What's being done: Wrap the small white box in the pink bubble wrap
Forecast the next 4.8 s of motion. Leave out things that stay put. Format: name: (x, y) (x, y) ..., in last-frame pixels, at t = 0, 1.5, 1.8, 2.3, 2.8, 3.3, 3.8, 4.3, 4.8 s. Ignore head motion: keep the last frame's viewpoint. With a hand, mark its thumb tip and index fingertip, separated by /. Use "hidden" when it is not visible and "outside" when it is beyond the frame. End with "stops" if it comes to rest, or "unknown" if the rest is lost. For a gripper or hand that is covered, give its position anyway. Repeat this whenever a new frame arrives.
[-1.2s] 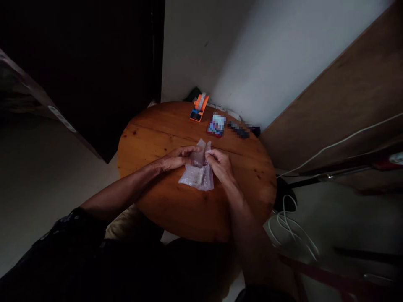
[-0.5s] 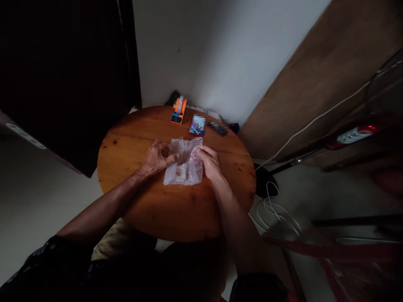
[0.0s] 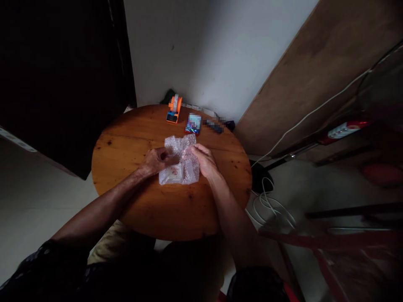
pink bubble wrap sheet: (180, 161) (176, 155) (176, 157) (177, 157) (173, 163) (176, 167) (175, 169) (172, 167) (172, 167)
small white box with red logo: (173, 173) (173, 173) (173, 173) (173, 173) (173, 173) (173, 173) (173, 173) (174, 168) (211, 153)
left hand: (175, 160)/(167, 162) (154, 147)/(155, 140) (161, 146)/(161, 144) (163, 157)/(167, 149) (159, 206)/(169, 196) (168, 176)/(171, 162) (176, 190)/(172, 156) stops
right hand: (190, 146)/(188, 150) (198, 149)/(198, 146) (198, 149)/(198, 146) (199, 149)/(199, 146) (198, 149)/(199, 146) (199, 150)/(199, 146) (199, 148)/(198, 144) (176, 173)/(171, 155) (207, 154)/(209, 144)

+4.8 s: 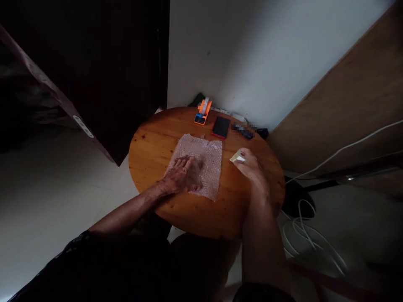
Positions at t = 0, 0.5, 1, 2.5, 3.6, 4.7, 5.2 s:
left hand: (198, 189)/(194, 157) (198, 187)/(197, 158) (199, 188)/(197, 159) (195, 176)/(193, 151) (195, 178)/(192, 152) (194, 177)/(190, 153) (208, 185)/(209, 161)
right hand: (233, 159)/(236, 150) (202, 161)/(198, 154) (207, 159)/(202, 154) (210, 157)/(208, 151) (213, 158)/(209, 152) stops

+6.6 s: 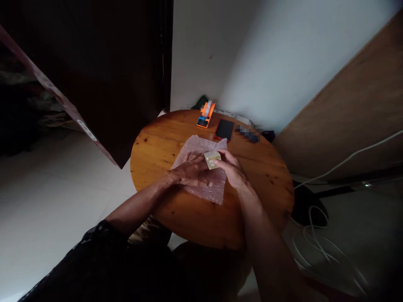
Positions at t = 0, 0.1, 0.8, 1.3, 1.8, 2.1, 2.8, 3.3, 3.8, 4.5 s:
pink bubble wrap sheet: (201, 168) (201, 168) (201, 168) (201, 168) (201, 168) (201, 168) (201, 168) (201, 169) (205, 159) (208, 157)
small white box with red logo: (213, 159) (215, 159) (201, 162) stops
left hand: (208, 185)/(214, 165) (202, 177)/(206, 160) (194, 178)/(195, 153) (190, 166)/(195, 153) (195, 169)/(205, 156) (193, 167)/(205, 156) (191, 162)/(199, 152) (186, 189)/(187, 180) (194, 167)/(194, 170) (199, 156)/(199, 157)
right hand: (212, 160)/(212, 152) (212, 161)/(214, 152) (202, 170)/(202, 156) (203, 169)/(203, 158) (203, 171)/(202, 158) (204, 171)/(202, 157) (203, 171)/(201, 157) (203, 170)/(202, 157) (209, 160)/(206, 155) (213, 160)/(213, 160)

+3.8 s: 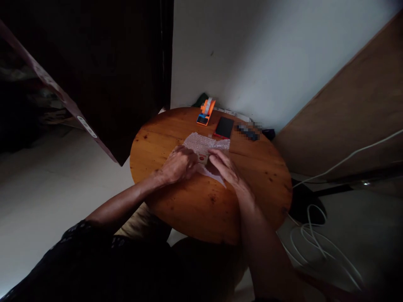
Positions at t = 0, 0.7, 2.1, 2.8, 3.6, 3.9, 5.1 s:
left hand: (194, 164)/(194, 167) (199, 153)/(199, 154) (197, 154)/(197, 155) (186, 152)/(191, 150) (182, 158)/(182, 158) unknown
right hand: (209, 157)/(206, 152) (212, 157)/(213, 157) (197, 163)/(197, 164) (196, 163)/(194, 158) (196, 161)/(195, 156) (196, 161)/(195, 156) (222, 157)/(228, 157)

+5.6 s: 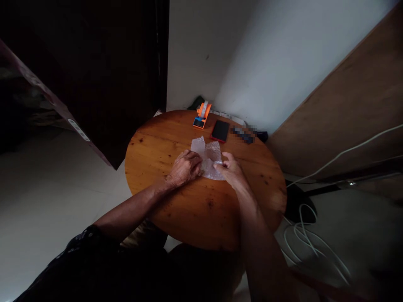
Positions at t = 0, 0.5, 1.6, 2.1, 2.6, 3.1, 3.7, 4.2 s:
pink bubble wrap sheet: (208, 159) (204, 159) (204, 159) (203, 159) (203, 160) (204, 159) (201, 164) (198, 169)
left hand: (199, 164)/(202, 162) (203, 166)/(204, 165) (196, 167)/(201, 155) (198, 168)/(203, 161) (200, 170)/(206, 162) (200, 170)/(208, 162) (198, 168)/(195, 156) (201, 168)/(200, 163)
right hand: (214, 164)/(219, 153) (207, 157)/(211, 149) (212, 157)/(213, 146) (206, 163)/(203, 151) (216, 156)/(218, 152) (203, 150)/(207, 151) (206, 162)/(204, 161) (200, 175)/(196, 165)

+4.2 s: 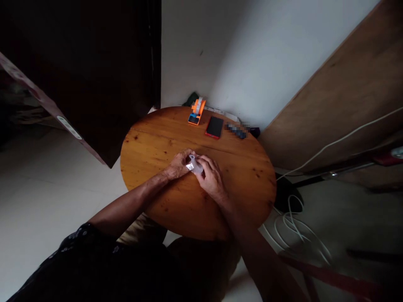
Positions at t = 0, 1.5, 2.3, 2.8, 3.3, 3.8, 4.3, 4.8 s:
left hand: (198, 164)/(196, 159) (204, 168)/(203, 159) (207, 165)/(203, 157) (204, 158)/(199, 151) (199, 161)/(197, 149) stops
right hand: (197, 170)/(192, 161) (209, 166)/(206, 158) (204, 154)/(203, 158) (203, 156)/(199, 159) (203, 155)/(199, 157) (203, 159)/(197, 159) (202, 163)/(199, 166) (207, 159)/(204, 161)

